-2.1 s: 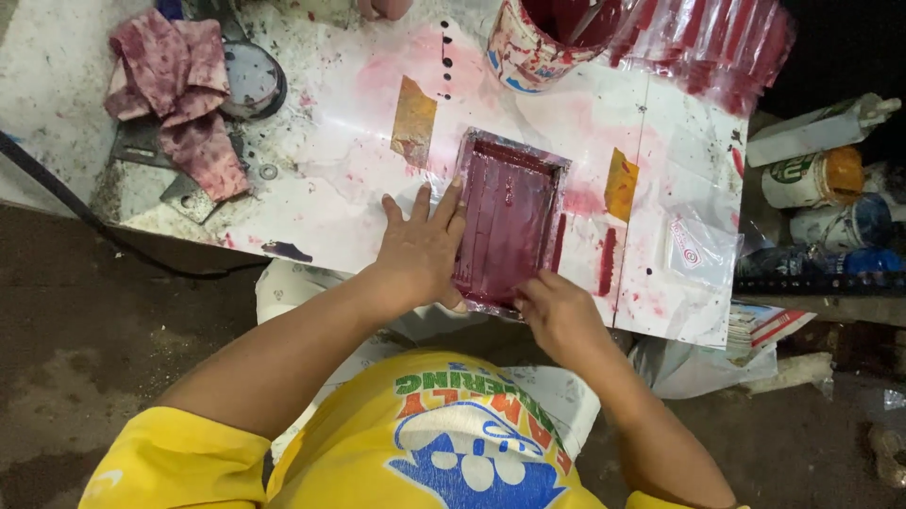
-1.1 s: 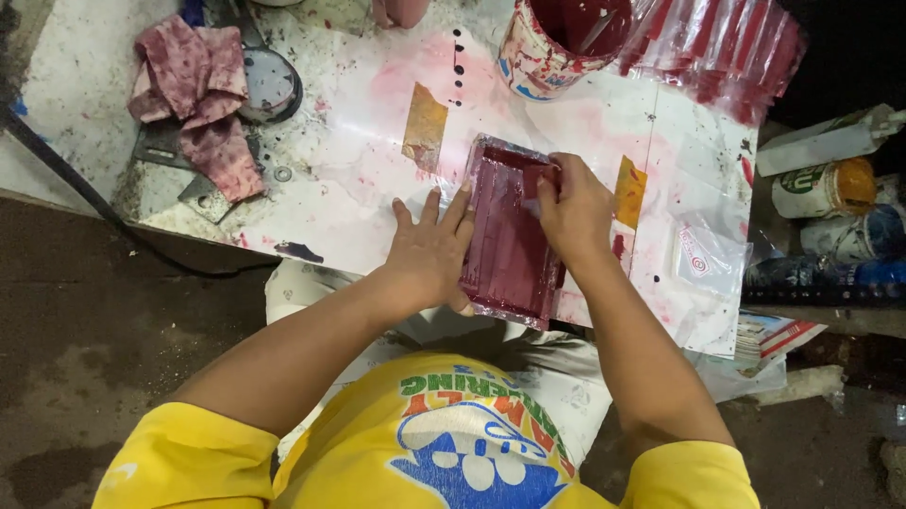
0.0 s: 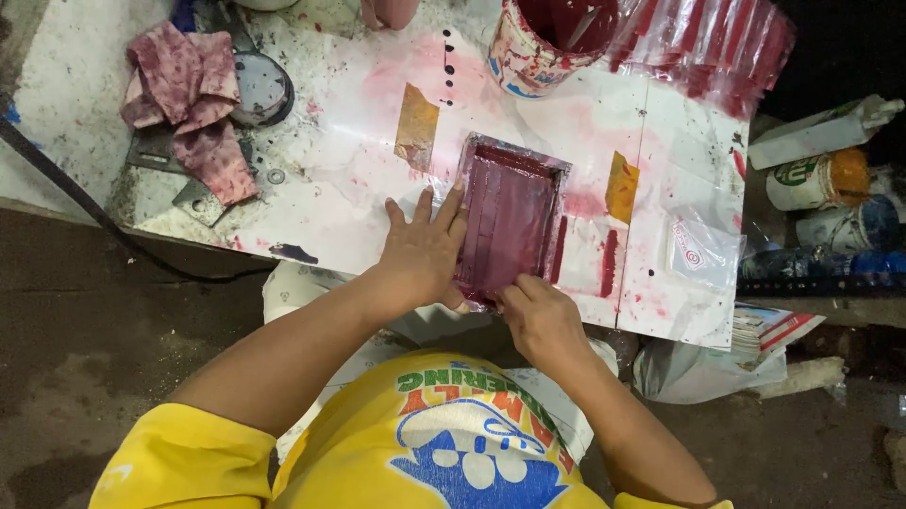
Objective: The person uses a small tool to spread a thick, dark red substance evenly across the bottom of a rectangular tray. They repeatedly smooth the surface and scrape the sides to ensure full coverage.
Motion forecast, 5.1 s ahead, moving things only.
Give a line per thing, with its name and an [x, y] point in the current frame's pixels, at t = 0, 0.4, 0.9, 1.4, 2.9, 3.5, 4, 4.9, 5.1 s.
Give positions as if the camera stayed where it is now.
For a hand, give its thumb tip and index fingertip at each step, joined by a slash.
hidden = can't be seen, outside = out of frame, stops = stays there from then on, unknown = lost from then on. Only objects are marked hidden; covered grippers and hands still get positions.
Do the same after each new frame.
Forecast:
small orange ink-stained squeegee: [501, 298] [518, 246] [529, 178] [521, 181] [503, 286] [528, 181] [525, 179] [522, 199] [503, 300]
right hand: [506, 303]/[508, 309] [530, 239]/[530, 231] [524, 182]/[535, 170] [521, 181]/[530, 172] [508, 290]/[513, 282] [524, 185]/[535, 171] [519, 183]/[530, 170] [520, 200]/[529, 201] [510, 301]/[510, 304]

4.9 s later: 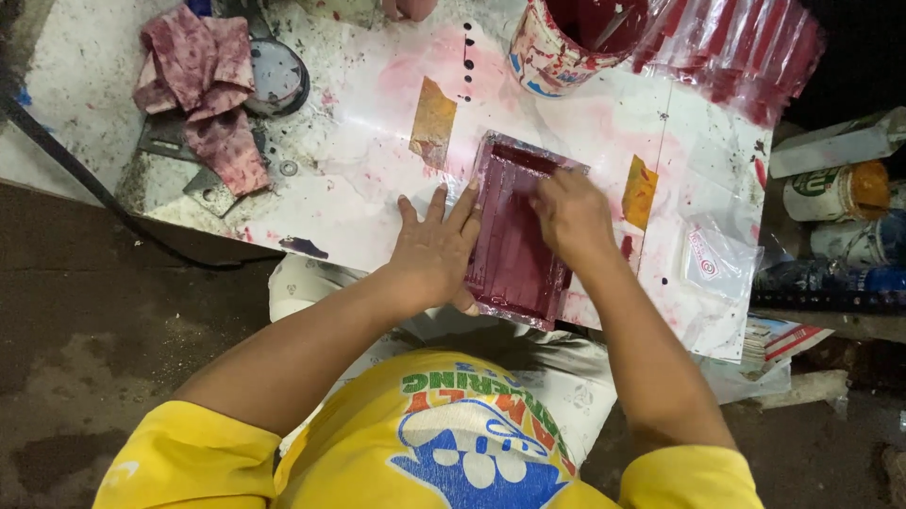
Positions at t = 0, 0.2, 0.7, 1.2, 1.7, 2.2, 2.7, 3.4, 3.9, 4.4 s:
small orange ink-stained squeegee: [537, 199] [513, 302] [513, 292] [535, 185] [539, 178] [542, 167] [510, 302] [545, 221] [540, 180] [543, 182]
right hand: [534, 200]/[543, 202] [519, 303]/[520, 306] [517, 276]/[515, 272] [532, 186]/[546, 173] [535, 186]/[545, 174] [548, 167]/[548, 169] [516, 308]/[516, 309] [559, 216]/[565, 196] [547, 179]/[552, 162] [537, 188]/[547, 175]

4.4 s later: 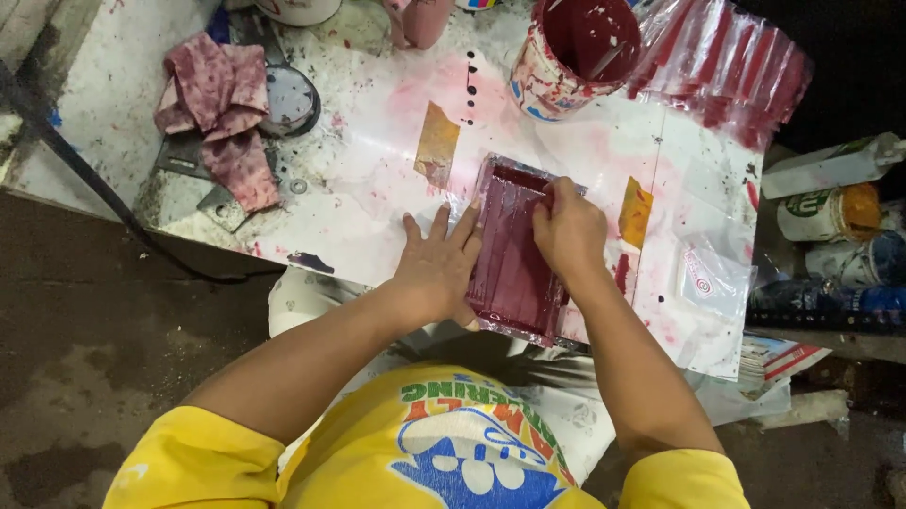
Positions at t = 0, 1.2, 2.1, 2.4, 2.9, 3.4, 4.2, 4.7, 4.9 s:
small orange ink-stained squeegee: [542, 202] [518, 242] [504, 194] [487, 300] [546, 204] [539, 246] [541, 210] [550, 194] [549, 188]
left hand: [474, 330]/[477, 235] [474, 329]/[477, 234] [475, 329]/[484, 218] [475, 330]/[486, 217] [473, 331]/[479, 227] stops
right hand: [537, 208]/[547, 196] [532, 233]/[534, 226] [503, 194]/[509, 191] [485, 307]/[489, 306] [551, 205]/[554, 196] [537, 240]/[540, 248] [542, 211]/[550, 201] [551, 195]/[560, 181] [552, 188]/[553, 180]

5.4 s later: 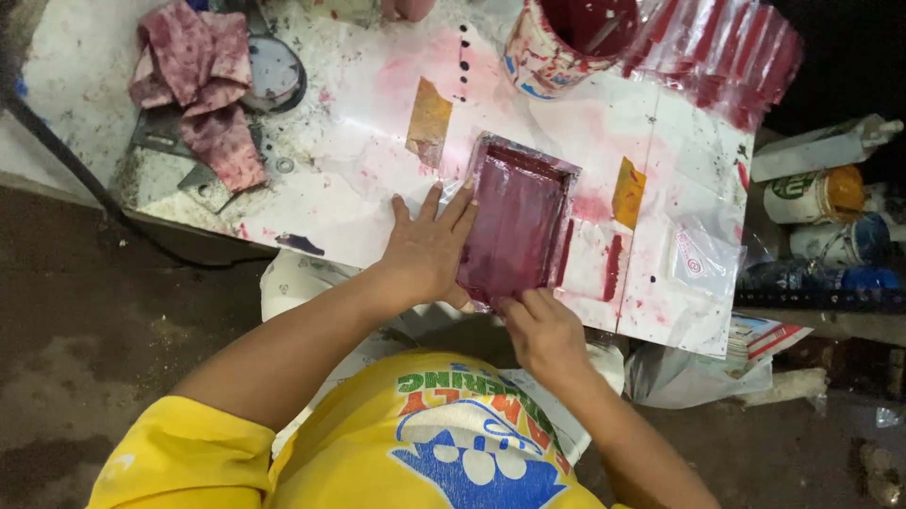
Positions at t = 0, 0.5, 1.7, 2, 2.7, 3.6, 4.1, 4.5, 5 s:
rectangular tray-like screen frame with dark red ink: [514, 229] [516, 229] [511, 235] [513, 234] [509, 232] [512, 234] [484, 204] [456, 207] [467, 220]
small orange ink-stained squeegee: [504, 303] [530, 304] [476, 293] stops
left hand: [469, 309]/[472, 209] [486, 282]/[471, 207] [469, 254]/[443, 243] [470, 246]/[440, 245] [467, 246]/[440, 241] [464, 238]/[442, 237] [436, 222]/[413, 222] [402, 222]/[384, 220] [419, 232]/[397, 230]
right hand: [506, 314]/[504, 311] [508, 323]/[506, 300] [622, 303]/[621, 293] [623, 308]/[625, 287] [628, 298]/[625, 289] [622, 298]/[625, 292] [627, 298]/[629, 293] [633, 300]/[639, 293] [637, 307]/[640, 296]

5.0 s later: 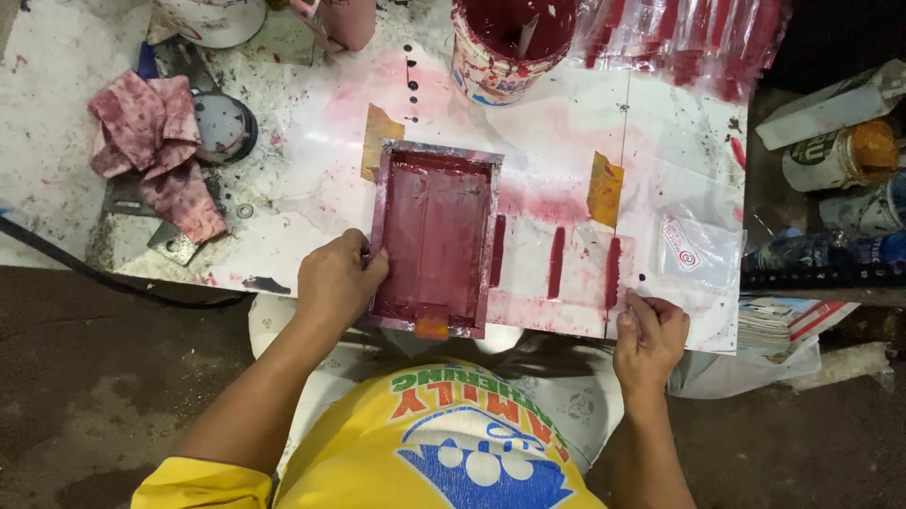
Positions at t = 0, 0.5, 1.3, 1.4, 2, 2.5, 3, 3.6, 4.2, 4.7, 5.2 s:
left hand: [385, 257]/[365, 257] [388, 260]/[371, 259] [393, 253]/[374, 257] [392, 254]/[373, 258] [400, 253]/[378, 256] [392, 252]/[375, 252] [388, 250]/[372, 250] [399, 253]/[377, 254] [399, 251]/[377, 253] [403, 254]/[379, 257] [401, 251]/[384, 258]
right hand: [624, 310]/[629, 298] [617, 313]/[624, 299] [485, 338]/[492, 309] [480, 342]/[494, 308] [479, 343]/[496, 303] [632, 300]/[641, 282] [627, 298]/[633, 286] [512, 333]/[511, 310] [485, 340]/[494, 306] [485, 343]/[493, 307] [483, 348]/[500, 306]

